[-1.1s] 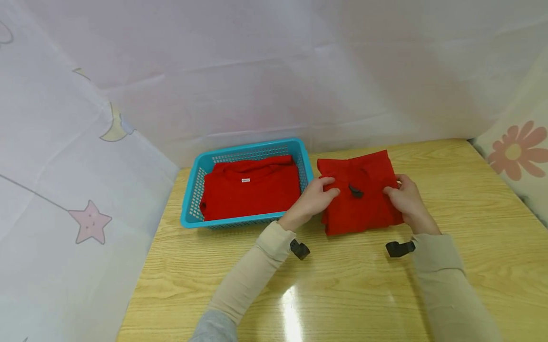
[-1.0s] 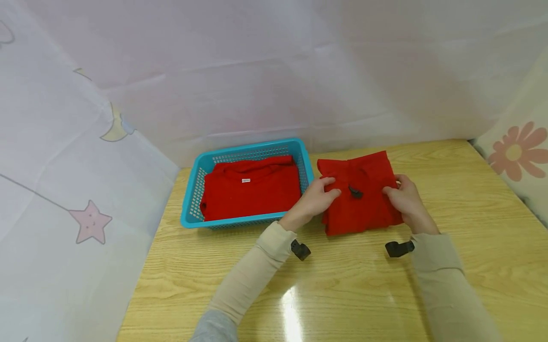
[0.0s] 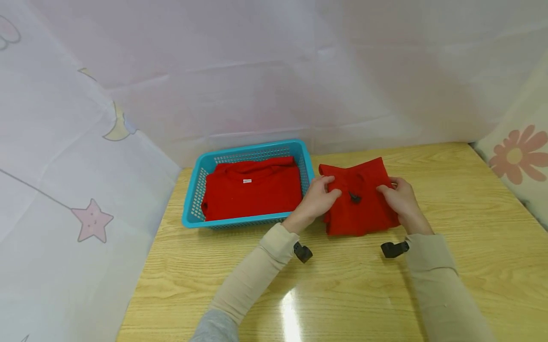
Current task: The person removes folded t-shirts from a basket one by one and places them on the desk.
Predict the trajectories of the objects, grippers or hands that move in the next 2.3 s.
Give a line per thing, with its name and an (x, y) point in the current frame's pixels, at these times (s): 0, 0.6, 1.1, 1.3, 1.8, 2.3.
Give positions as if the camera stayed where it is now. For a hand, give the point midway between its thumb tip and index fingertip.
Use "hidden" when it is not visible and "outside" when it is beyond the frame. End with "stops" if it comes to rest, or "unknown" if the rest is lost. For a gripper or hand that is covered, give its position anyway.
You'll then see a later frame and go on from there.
left hand: (343, 183) (344, 185) (346, 187) (341, 185) (315, 181) (276, 172)
right hand: (390, 181) (395, 177) (392, 178) (387, 176) (370, 170) (343, 162)

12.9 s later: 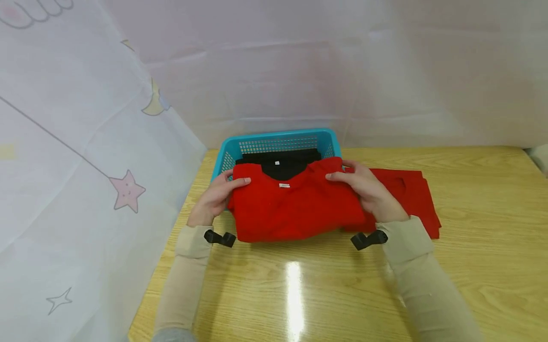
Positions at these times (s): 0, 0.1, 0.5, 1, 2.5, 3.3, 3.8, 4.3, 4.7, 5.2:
red t-shirt with white tag: hidden (295, 204) (296, 205) (294, 205) (295, 218) (282, 243) (276, 262) (272, 270) (271, 271) (274, 267)

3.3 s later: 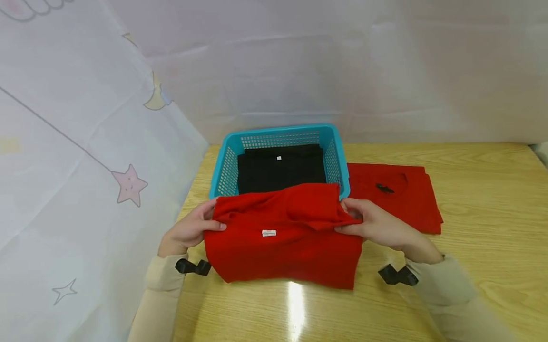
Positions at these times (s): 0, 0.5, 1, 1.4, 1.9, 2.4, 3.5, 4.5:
red t-shirt with white tag: (283, 238) (277, 257) (274, 265) (273, 266) (275, 262) stops
left hand: (236, 214) (233, 229) (236, 230) (238, 230) (241, 223) (239, 223) (212, 207) (246, 171)
right hand: (347, 228) (330, 242) (325, 246) (325, 247) (329, 238) (328, 234) (338, 222) (310, 174)

